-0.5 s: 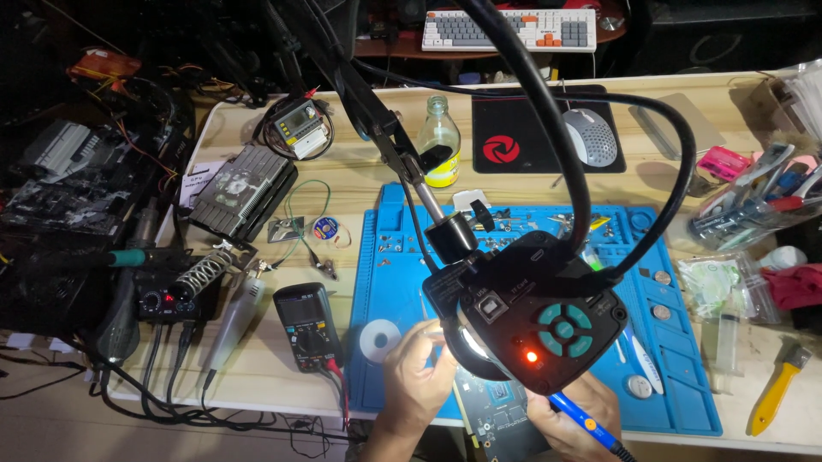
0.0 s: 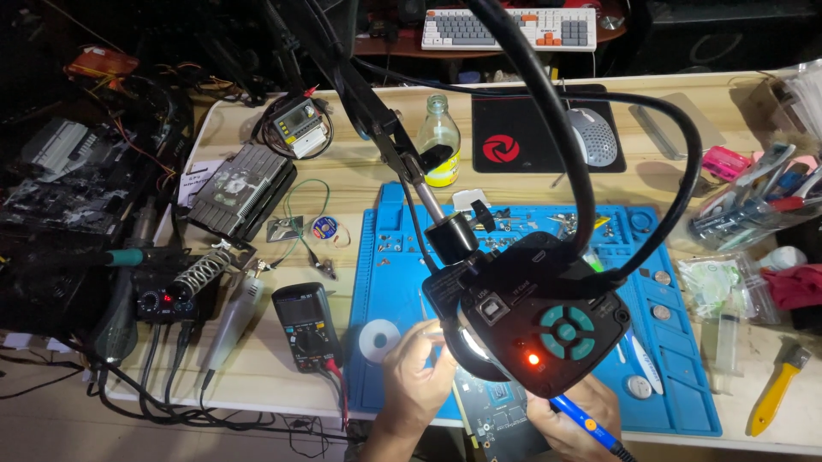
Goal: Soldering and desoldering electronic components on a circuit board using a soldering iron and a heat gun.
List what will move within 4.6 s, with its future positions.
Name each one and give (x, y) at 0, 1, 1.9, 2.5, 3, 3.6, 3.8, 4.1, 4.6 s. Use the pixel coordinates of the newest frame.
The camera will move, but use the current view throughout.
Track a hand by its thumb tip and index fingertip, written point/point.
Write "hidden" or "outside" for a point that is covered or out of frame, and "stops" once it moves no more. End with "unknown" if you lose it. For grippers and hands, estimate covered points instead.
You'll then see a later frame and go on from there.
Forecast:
right hand: (547, 384)/(553, 409) (540, 386)/(545, 402) (539, 387)/(542, 395) (540, 387)/(539, 394) (541, 390)/(540, 390) (542, 388)/(548, 401) stops

